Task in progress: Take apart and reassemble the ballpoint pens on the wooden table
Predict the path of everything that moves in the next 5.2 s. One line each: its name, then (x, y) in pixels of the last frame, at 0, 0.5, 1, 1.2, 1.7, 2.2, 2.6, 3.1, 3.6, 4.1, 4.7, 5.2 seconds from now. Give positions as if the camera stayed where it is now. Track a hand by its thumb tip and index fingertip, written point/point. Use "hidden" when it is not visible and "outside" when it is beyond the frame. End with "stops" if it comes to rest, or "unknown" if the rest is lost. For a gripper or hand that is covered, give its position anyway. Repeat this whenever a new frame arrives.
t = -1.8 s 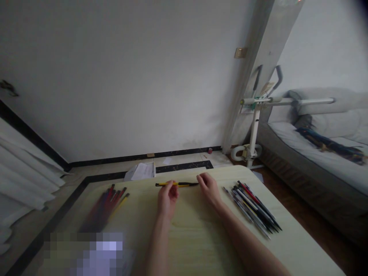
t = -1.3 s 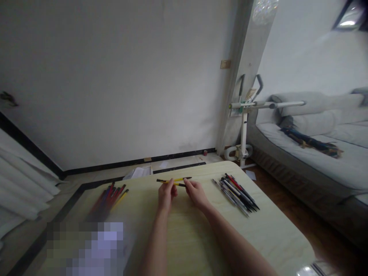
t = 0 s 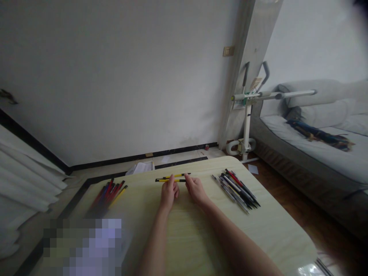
left hand: (175, 177)/(173, 191) (173, 177)/(171, 190) (168, 178)/(167, 190) (168, 178)/(167, 190) (170, 178)/(170, 190) (168, 178)/(167, 190) (168, 178)/(169, 190) (172, 179)/(172, 191) (170, 178)/(169, 191) (167, 178)/(166, 190) (171, 178)/(174, 188) (171, 179)/(169, 191)
right hand: (186, 175)/(189, 188) (184, 179)/(186, 190) (179, 185)/(178, 190) (180, 183)/(179, 190) (184, 178)/(184, 189) (181, 183)/(180, 189) (181, 182)/(181, 191) (185, 177)/(186, 188) (182, 181)/(181, 189) (179, 184)/(178, 189) (184, 178)/(184, 191) (181, 183)/(180, 191)

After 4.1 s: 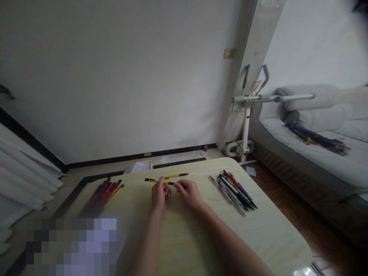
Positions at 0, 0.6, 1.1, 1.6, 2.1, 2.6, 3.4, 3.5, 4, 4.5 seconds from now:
left hand: (164, 178)/(163, 190) (168, 178)/(171, 189) (168, 179)/(166, 192) (166, 178)/(166, 192) (166, 179)/(167, 193) (165, 179)/(166, 194) (165, 178)/(171, 184) (165, 178)/(171, 184) (165, 178)/(170, 187) (165, 178)/(168, 187)
right hand: (176, 184)/(175, 189) (181, 178)/(181, 191) (178, 184)/(177, 191) (179, 181)/(176, 192) (176, 186)/(174, 191) (177, 183)/(176, 191) (182, 178)/(181, 191) (181, 178)/(181, 192) (181, 179)/(181, 192) (179, 180)/(179, 191)

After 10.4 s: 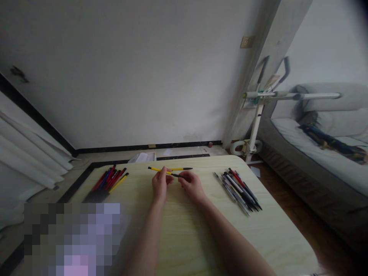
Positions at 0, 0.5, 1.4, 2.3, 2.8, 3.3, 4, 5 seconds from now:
black pen grip tip: hidden hidden hidden (182, 172) (181, 173) (180, 174) (182, 175) (182, 182)
right hand: (181, 179)/(179, 177) (182, 176)/(182, 174) (185, 172)/(184, 172) (187, 171)/(186, 171) (186, 173)/(186, 172) (184, 176)/(184, 174) (186, 177)/(185, 176) (183, 183)/(180, 180)

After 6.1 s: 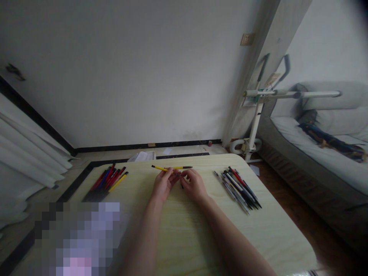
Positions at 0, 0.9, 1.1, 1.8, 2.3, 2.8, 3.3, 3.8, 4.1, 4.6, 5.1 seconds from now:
left hand: (173, 170)/(173, 170) (171, 169)/(173, 170) (170, 168)/(173, 170) (175, 172)/(173, 171) (173, 169)/(169, 168) (172, 170)/(168, 167) (172, 169)/(158, 164) stops

